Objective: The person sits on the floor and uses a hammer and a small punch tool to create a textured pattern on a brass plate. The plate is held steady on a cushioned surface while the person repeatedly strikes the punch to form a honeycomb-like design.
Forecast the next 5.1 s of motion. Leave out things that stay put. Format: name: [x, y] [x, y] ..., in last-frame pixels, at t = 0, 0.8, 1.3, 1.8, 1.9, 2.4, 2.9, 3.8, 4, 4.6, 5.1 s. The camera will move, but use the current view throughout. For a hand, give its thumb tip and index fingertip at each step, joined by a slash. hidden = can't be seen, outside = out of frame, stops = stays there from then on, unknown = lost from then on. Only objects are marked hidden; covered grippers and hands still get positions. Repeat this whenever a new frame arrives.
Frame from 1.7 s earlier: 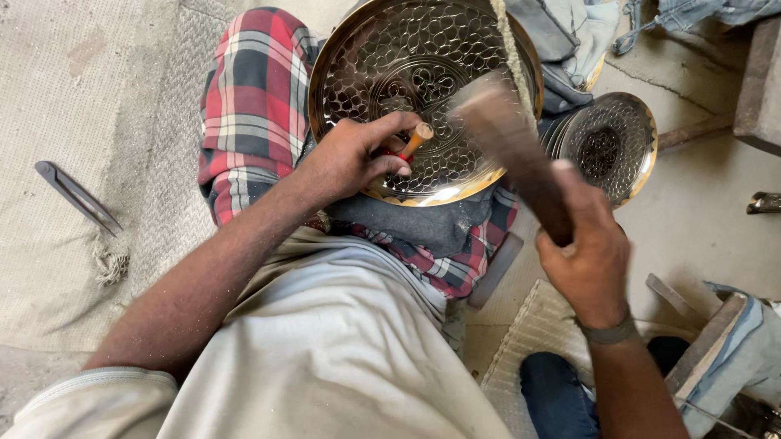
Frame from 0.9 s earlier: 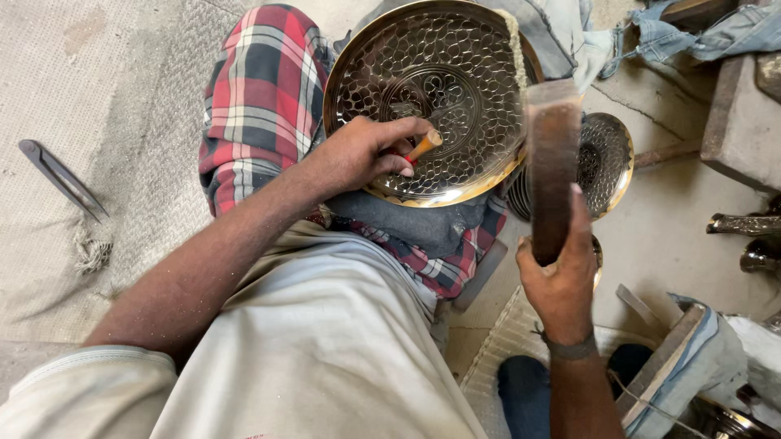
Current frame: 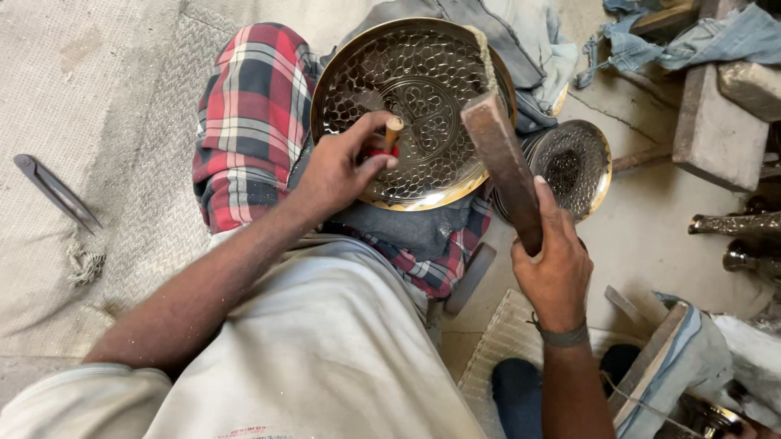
wooden bar mallet: [509, 180] [505, 157] [480, 181] [486, 193] [501, 176] [497, 167] [492, 167] [474, 195] [495, 190] [481, 181] [468, 156]
small orange and red punch: [390, 138] [400, 154] [399, 159] [399, 161] [398, 158] [395, 155] [398, 160] [399, 164] [401, 164] [396, 157] [384, 157]
left hand: [393, 165]/[394, 125] [395, 181]/[400, 138] [395, 182]/[401, 139] [393, 183]/[404, 142] [392, 183]/[404, 141] [392, 176]/[396, 136] [392, 182]/[403, 142] [391, 184]/[406, 146] [390, 187]/[407, 150] [391, 168]/[400, 133] [392, 183]/[382, 142]
right hand: [515, 241]/[538, 177] [509, 221]/[525, 155] [503, 232]/[519, 166] [512, 238]/[522, 172] [515, 246]/[512, 181] [505, 229]/[526, 163] [506, 226]/[526, 163] [496, 245]/[517, 184] [500, 247]/[525, 186] [501, 241]/[516, 180] [494, 210]/[504, 144]

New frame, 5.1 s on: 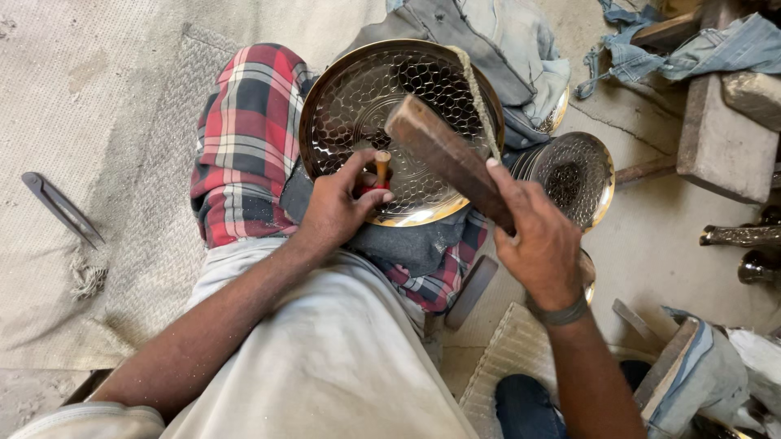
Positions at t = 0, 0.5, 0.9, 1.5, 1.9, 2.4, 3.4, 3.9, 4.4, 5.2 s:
wooden bar mallet: [464, 171] [485, 153] [472, 169] [484, 177] [511, 263] [556, 236] [572, 243] [530, 239] [498, 235] [541, 246]
small orange and red punch: [381, 171] [384, 168] [383, 166] [358, 147] [434, 185] [440, 185] [440, 184] [439, 187] [437, 188] [444, 191]
left hand: [388, 197]/[379, 156] [389, 193]/[379, 153] [387, 193]/[382, 153] [378, 168]/[370, 131] [417, 197]/[452, 169] [421, 197]/[459, 174] [421, 197]/[457, 172] [421, 198]/[460, 173] [419, 196]/[458, 180] [425, 199]/[467, 184]
right hand: [490, 224]/[499, 159] [511, 225]/[504, 155] [519, 227]/[496, 164] [506, 245]/[534, 186] [471, 290]/[501, 274] [504, 268]/[535, 242] [509, 269]/[548, 252] [502, 269]/[538, 240] stops

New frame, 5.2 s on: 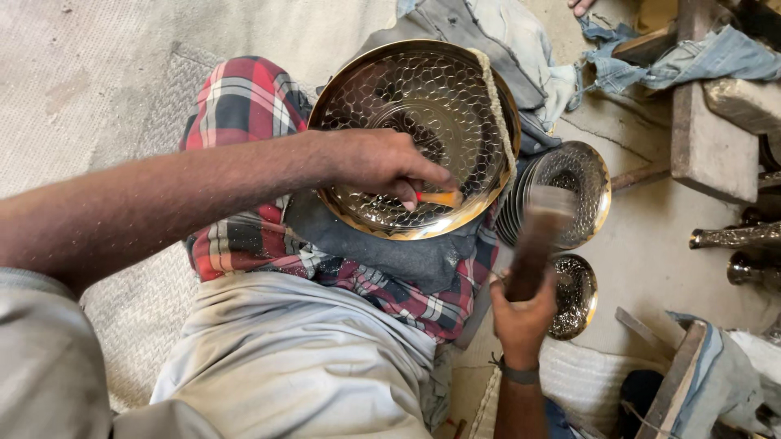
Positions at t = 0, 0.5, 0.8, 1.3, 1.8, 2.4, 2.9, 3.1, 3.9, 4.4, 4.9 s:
wooden bar mallet: [535, 250] [543, 258] [503, 246] [579, 273] [515, 149] [478, 281] [480, 317] [474, 318] [491, 299] [488, 300] [477, 304]
small orange and red punch: [436, 198] [434, 203] [432, 203] [434, 196] [343, 136] [405, 227] [407, 248] [405, 250] [411, 239] stops
left hand: [418, 206]/[457, 189] [412, 211]/[453, 197] [413, 210]/[456, 197] [416, 209]/[457, 191] [351, 169]/[346, 119] [386, 236]/[420, 218] [385, 252]/[427, 244] [384, 253]/[427, 248] [393, 248]/[435, 234] [394, 246]/[433, 239] [392, 246]/[430, 240]
right hand: [493, 276]/[529, 250] [490, 278]/[527, 255] [488, 278]/[521, 254] [496, 276]/[532, 260] [462, 191]/[504, 161] [456, 306]/[487, 289] [433, 337]/[462, 318] [431, 335]/[456, 314] [452, 327]/[477, 301] [447, 327]/[473, 305] [452, 324]/[485, 305]

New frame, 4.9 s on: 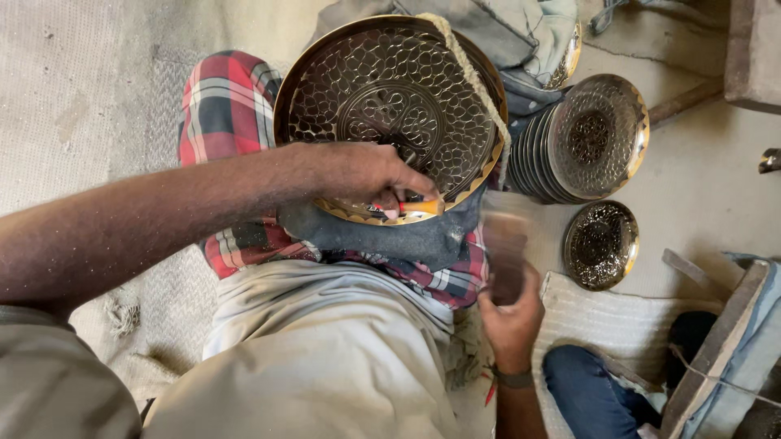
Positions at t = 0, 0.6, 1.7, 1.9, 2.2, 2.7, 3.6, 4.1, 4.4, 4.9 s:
wooden bar mallet: [506, 260] [521, 209] [514, 181] [511, 182] [512, 179] [549, 180] [545, 199] [579, 207] [525, 209] [525, 212]
small orange and red punch: [417, 207] [409, 134] [409, 142] [410, 142] [409, 139] [425, 153] [434, 160] [432, 161] [430, 165] [430, 171]
left hand: [401, 213]/[442, 200] [404, 160]/[415, 110] [406, 162]/[421, 113] [407, 161]/[423, 114] [406, 166]/[423, 120] [413, 174]/[437, 133] [416, 178]/[449, 142] [415, 174]/[451, 141] [416, 181]/[452, 142] [414, 186]/[453, 152]
right hand: [481, 283]/[515, 260] [498, 253]/[533, 218] [536, 217]/[561, 169] [533, 218]/[565, 172] [545, 228]/[567, 182] [515, 237]/[554, 195] [527, 249]/[554, 213] [526, 249]/[559, 216] [530, 252]/[564, 212] [503, 259]/[535, 224]

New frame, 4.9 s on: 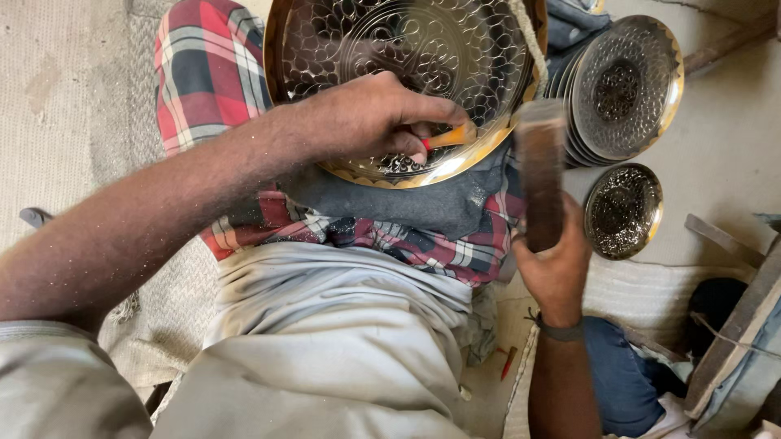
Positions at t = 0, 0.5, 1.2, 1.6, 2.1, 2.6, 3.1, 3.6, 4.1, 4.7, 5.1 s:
wooden bar mallet: [543, 183] [605, 200] [569, 190] [568, 192] [543, 197] [573, 198] [589, 221] [519, 195] [534, 194] [515, 201] [513, 195]
small orange and red punch: [447, 139] [448, 145] [448, 145] [446, 145] [446, 143] [440, 150] [443, 158] [439, 152] [441, 148] [440, 156] [432, 148]
left hand: [429, 155]/[472, 117] [426, 166]/[473, 131] [430, 158]/[469, 130] [428, 156]/[469, 128] [428, 151]/[469, 129] [419, 165]/[464, 139] [416, 171]/[465, 152] [418, 169]/[460, 139] [421, 164]/[460, 138] [417, 166]/[458, 146] [421, 150]/[461, 131]
right hand: [518, 233]/[554, 195] [527, 236]/[562, 200] [528, 234]/[574, 194] [520, 236]/[559, 199] [523, 236]/[559, 204] [521, 242]/[563, 207] [508, 242]/[541, 213] [522, 236]/[556, 202] [517, 241]/[547, 202] [515, 239]/[549, 201] [510, 238]/[541, 197]

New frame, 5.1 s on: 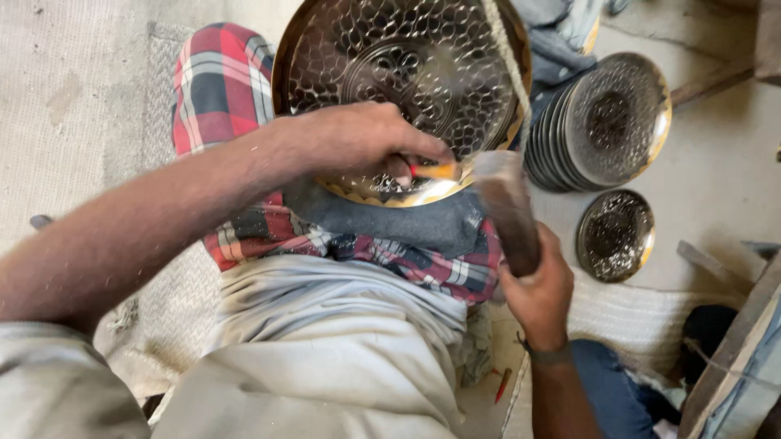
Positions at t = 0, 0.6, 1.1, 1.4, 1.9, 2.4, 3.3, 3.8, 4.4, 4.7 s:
wooden bar mallet: [510, 217] [495, 135] [420, 98] [410, 100] [429, 128] [476, 75] [455, 137] [450, 134] [453, 109] [577, 122]
small orange and red punch: [434, 171] [329, 120] [329, 120] [331, 115] [332, 115] [334, 114] hidden hidden [354, 121] [388, 119]
left hand: [424, 172]/[462, 156] [350, 136]/[322, 110] [348, 133]/[327, 116] [349, 132]/[326, 111] [348, 135]/[331, 111] [356, 135]/[329, 107] [364, 145]/[347, 109] [363, 144]/[348, 106] [368, 144]/[351, 104] [386, 147]/[386, 99]
right hand: [506, 259]/[537, 221] [490, 218]/[525, 160] [506, 142]/[439, 75] [516, 159]/[454, 78] [520, 160]/[449, 83] [523, 162]/[464, 66] [535, 183]/[494, 89] [543, 182]/[493, 108] [536, 180]/[497, 108] [520, 213]/[581, 134]

